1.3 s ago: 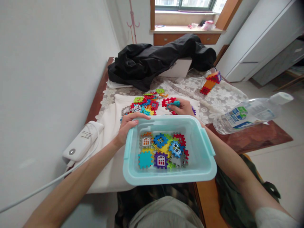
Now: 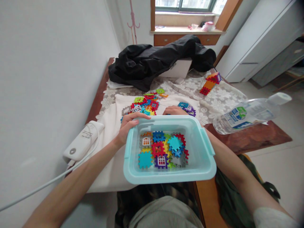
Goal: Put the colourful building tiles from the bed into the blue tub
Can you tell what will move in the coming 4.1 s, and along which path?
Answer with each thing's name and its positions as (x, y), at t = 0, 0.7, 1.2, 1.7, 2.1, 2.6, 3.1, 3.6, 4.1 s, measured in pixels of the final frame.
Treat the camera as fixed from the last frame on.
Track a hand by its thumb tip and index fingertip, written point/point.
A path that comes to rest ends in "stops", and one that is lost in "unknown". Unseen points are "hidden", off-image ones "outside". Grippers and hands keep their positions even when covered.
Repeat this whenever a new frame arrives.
bunch of blue building tiles: hidden hidden (167, 113) (174, 110) (191, 108) (176, 141) stops
bunch of red, yellow and blue tiles: (187, 108) (187, 108) (187, 108) (187, 108) (187, 108) (187, 108) (175, 111) stops
right hand: (162, 121)/(160, 115) (164, 119)/(166, 119) (164, 120)/(162, 117) (167, 110)/(169, 111) (187, 95)/(189, 103) (173, 106)/(176, 104) (175, 116)/(173, 110) (176, 119)/(171, 115) (180, 122)/(171, 118)

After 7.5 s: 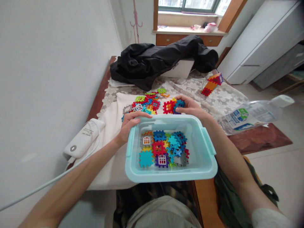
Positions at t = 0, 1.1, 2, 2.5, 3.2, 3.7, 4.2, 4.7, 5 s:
bunch of red, yellow and blue tiles: (174, 107) (181, 120) (182, 126) (179, 130) (169, 136) stops
right hand: (174, 111)/(173, 101) (187, 125)/(178, 119) (188, 128)/(182, 126) (188, 127)/(178, 128) (180, 124)/(178, 122) (187, 128)/(183, 130) (193, 134)/(185, 132) (196, 130)/(187, 126) (198, 133)/(187, 128)

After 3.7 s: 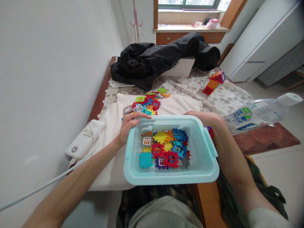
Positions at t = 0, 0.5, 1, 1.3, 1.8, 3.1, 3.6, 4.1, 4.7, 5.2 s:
bunch of green, purple and teal tiles: (209, 131) (209, 131) (209, 131) (209, 131) (209, 131) hidden (195, 115) (199, 112) (219, 103) (163, 156)
right hand: (188, 129)/(184, 130) (194, 135)/(186, 132) (198, 130)/(188, 127) (200, 133)/(189, 128) (200, 139)/(191, 132) (199, 125)/(193, 116) (199, 123)/(194, 113) (201, 119)/(198, 119) (217, 103)/(217, 103) (191, 136)/(171, 119)

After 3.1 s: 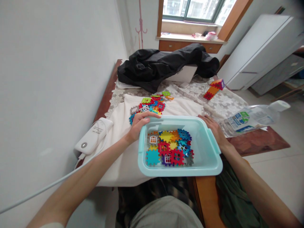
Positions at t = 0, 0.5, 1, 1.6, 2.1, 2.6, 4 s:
bunch of green, purple and teal tiles: hidden (199, 116) (202, 114) (221, 106) (173, 150) stops
right hand: (200, 127)/(195, 118) (201, 124)/(196, 115) (203, 120)/(200, 120) (219, 106)/(219, 106) (200, 131)/(183, 116) (203, 130)/(198, 122) (219, 104)/(192, 97)

